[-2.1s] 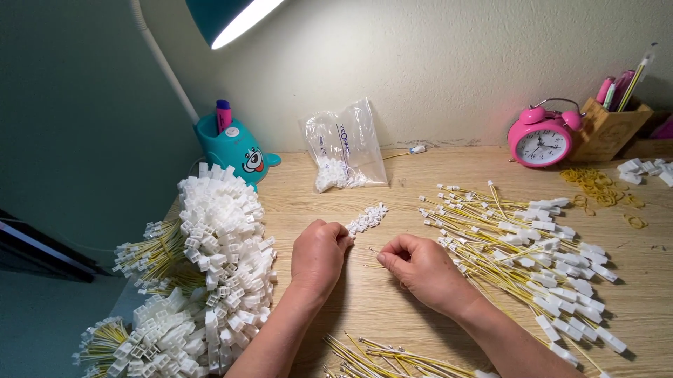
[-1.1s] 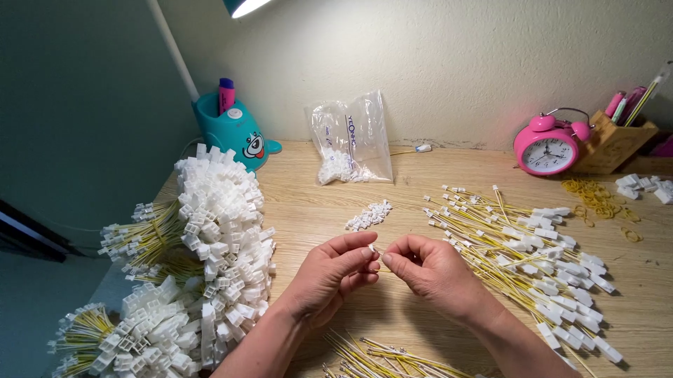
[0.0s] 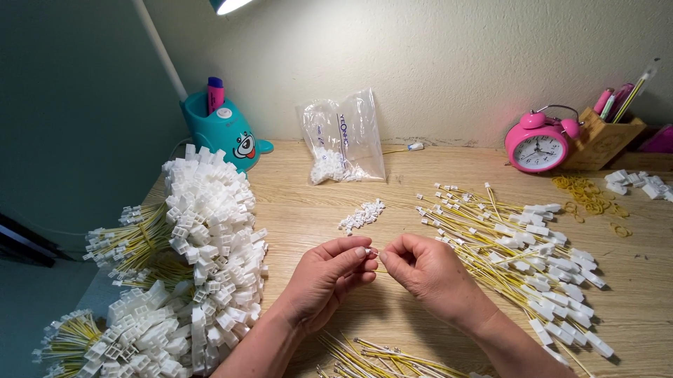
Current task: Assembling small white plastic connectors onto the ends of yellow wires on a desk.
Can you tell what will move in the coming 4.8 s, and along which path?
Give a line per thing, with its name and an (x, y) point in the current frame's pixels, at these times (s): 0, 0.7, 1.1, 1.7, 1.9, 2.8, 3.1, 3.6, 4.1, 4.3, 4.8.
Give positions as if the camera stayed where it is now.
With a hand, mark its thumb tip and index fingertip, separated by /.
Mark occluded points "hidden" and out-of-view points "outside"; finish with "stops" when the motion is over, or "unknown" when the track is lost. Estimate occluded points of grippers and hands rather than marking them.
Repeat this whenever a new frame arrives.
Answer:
yellow wire pair with white plug: (380, 257) (381, 258) (373, 250) (368, 254) (372, 249) (376, 251) (379, 250) (377, 252) (378, 251) (386, 251) (428, 276)
small white connector: (369, 251) (372, 256) (364, 251) (360, 244) (362, 246) (366, 249) (368, 250) (370, 249) (371, 248) (378, 247) (409, 245)
left hand: (365, 252)/(370, 243) (370, 257)/(368, 248) (361, 251)/(364, 241) (356, 246)/(359, 233) (359, 247)/(362, 236) (362, 250)/(366, 240) (364, 252)/(367, 241) (366, 252)/(370, 241) (368, 251)/(373, 241) (370, 253)/(373, 240) (382, 271)/(388, 257)
right hand: (383, 257)/(384, 268) (381, 260)/(385, 274) (376, 254)/(372, 261) (372, 262)/(371, 260) (379, 255)/(381, 258) (381, 251)/(386, 261) (382, 250)/(386, 263) (377, 255)/(385, 265) (379, 250)/(386, 261) (389, 254)/(391, 254) (477, 336)/(477, 330)

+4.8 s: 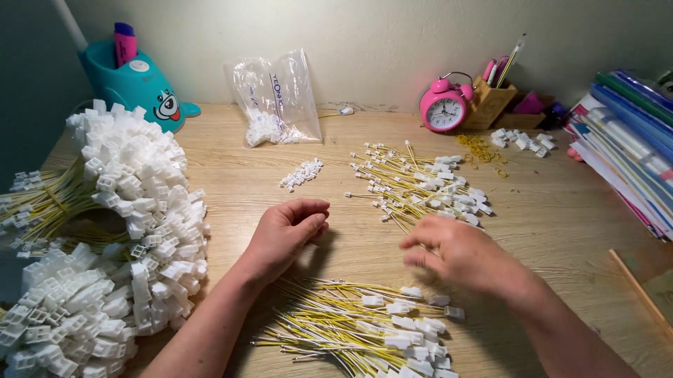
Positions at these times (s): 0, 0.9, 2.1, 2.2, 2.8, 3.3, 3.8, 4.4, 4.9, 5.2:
yellow wire pair with white plug: hidden (400, 238) (353, 226) (339, 220) (318, 203) stops
small white connector: hidden hidden hidden hidden hidden hidden hidden (322, 208) (306, 187) (311, 192)
left hand: (326, 217)/(330, 205) (307, 207)/(317, 199) (310, 202)/(313, 203) (312, 203)/(315, 204) (277, 185)/(281, 175) (302, 190)/(291, 193) (312, 191)/(306, 195) (325, 209)/(323, 210) (304, 189)/(310, 189) (312, 193)/(316, 193)
right hand: (407, 257)/(407, 254) (435, 259)/(428, 245) (363, 231)/(365, 219) (348, 217)/(350, 215) (322, 207)/(326, 218) (326, 203)/(328, 215) (325, 202)/(328, 210) (326, 202)/(324, 210) (328, 201)/(334, 214) (326, 201)/(331, 215)

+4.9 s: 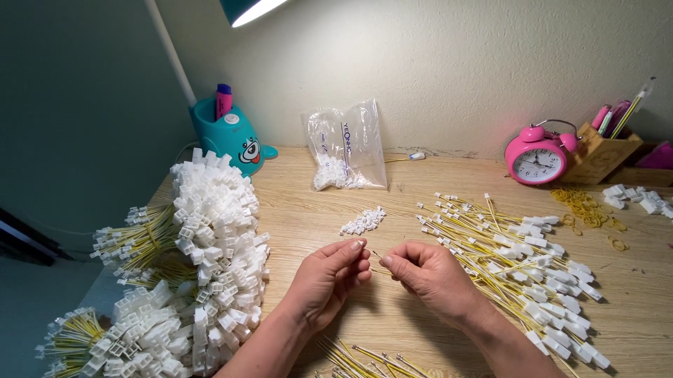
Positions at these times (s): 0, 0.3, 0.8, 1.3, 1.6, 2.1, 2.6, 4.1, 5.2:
yellow wire pair with white plug: (380, 259) (379, 261) (386, 262) (388, 264) (389, 262) (390, 262) (391, 263) (375, 257) (393, 254)
small white connector: (362, 243) (367, 249) (371, 252) (372, 255) (373, 254) (373, 253) (376, 255) (367, 245) (378, 252)
left hand: (360, 245)/(366, 244) (367, 251)/(372, 250) (368, 254)/(376, 252) (370, 257)/(376, 255) (371, 255)/(378, 255) (371, 256)/(378, 254) (373, 256)/(379, 255) (364, 246)/(366, 248) (375, 253)/(379, 257)

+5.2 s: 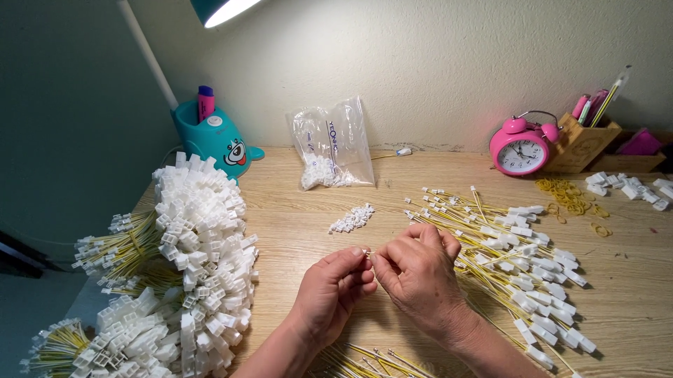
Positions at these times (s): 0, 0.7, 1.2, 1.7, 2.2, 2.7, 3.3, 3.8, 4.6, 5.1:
yellow wire pair with white plug: (372, 254) (468, 334) outside outside outside hidden hidden hidden hidden hidden
small white connector: (366, 251) (440, 281) (438, 288) (438, 288) (438, 288) hidden hidden hidden hidden hidden
yellow wire pair with white plug: hidden hidden hidden outside (519, 315) (422, 289) (363, 267) (367, 267) (371, 260) (372, 259)
left hand: (363, 252)/(367, 255) (374, 261)/(375, 248) (404, 324)/(407, 316) outside/(411, 360) (380, 283)/(394, 275) (349, 241)/(355, 246) (359, 256)/(364, 252) (341, 241)/(342, 230) (352, 232)/(347, 231) (350, 222)/(345, 225)
right hand: (373, 256)/(381, 268) (453, 242)/(448, 242) (487, 330)/(485, 326) outside (578, 366)/(564, 348) (434, 300)/(428, 297) (366, 266)/(366, 278) (366, 265)/(370, 278) (371, 261)/(374, 271) (372, 259)/(376, 269)

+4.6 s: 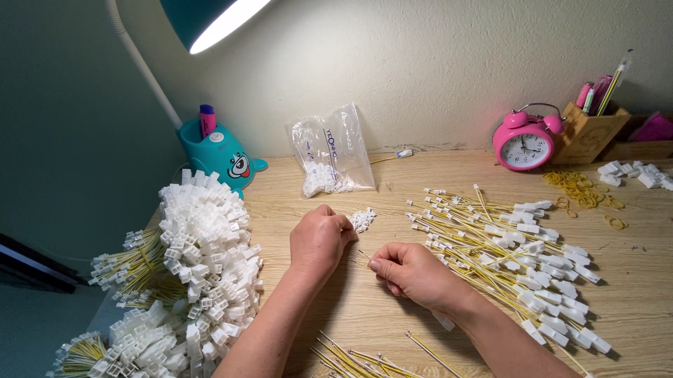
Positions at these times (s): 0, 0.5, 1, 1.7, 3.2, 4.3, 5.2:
small white connector: hidden hidden (352, 246) (358, 253) (363, 261) (358, 253) (360, 254)
left hand: (354, 235)/(349, 234) (349, 226)/(344, 229) (347, 244)/(351, 238) (356, 251)/(357, 239) (360, 256)/(363, 246) (354, 252)/(356, 242) (354, 252)/(358, 240)
right hand: (371, 263)/(374, 273) (371, 261)/(375, 270) (368, 261)/(371, 270) (372, 260)/(384, 278) (372, 262)/(384, 277) (374, 253)/(372, 256) (375, 261)/(382, 272)

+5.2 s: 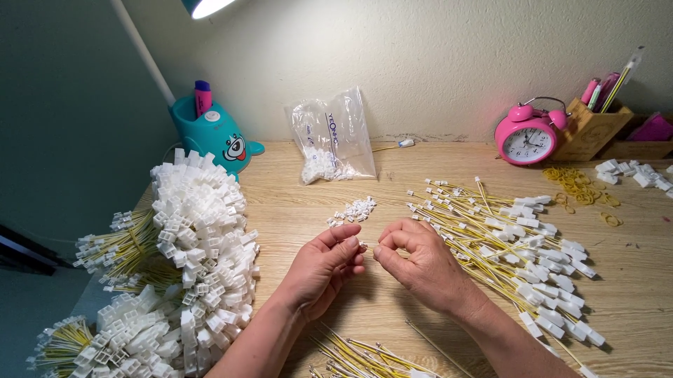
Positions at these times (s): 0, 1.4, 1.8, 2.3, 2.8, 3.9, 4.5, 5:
yellow wire pair with white plug: (372, 247) (373, 248) (408, 244) hidden hidden hidden hidden hidden
small white connector: (362, 244) (368, 246) (353, 231) hidden hidden hidden hidden hidden
yellow wire pair with white plug: (442, 350) (442, 350) (442, 350) (442, 350) (467, 318) (403, 290) (399, 292) (372, 254)
left hand: (356, 242)/(359, 230) (366, 244)/(367, 231) (345, 228)/(346, 215) (378, 263)/(383, 248) (378, 255)/(389, 255) (363, 243)/(369, 253) (367, 250)/(371, 252) (318, 224)/(322, 214)
right hand: (378, 251)/(384, 263) (377, 249)/(381, 257) (426, 259)/(415, 249) outside (492, 347)/(484, 351) (434, 310)/(444, 329) (367, 254)/(373, 269) (371, 256)/(379, 269)

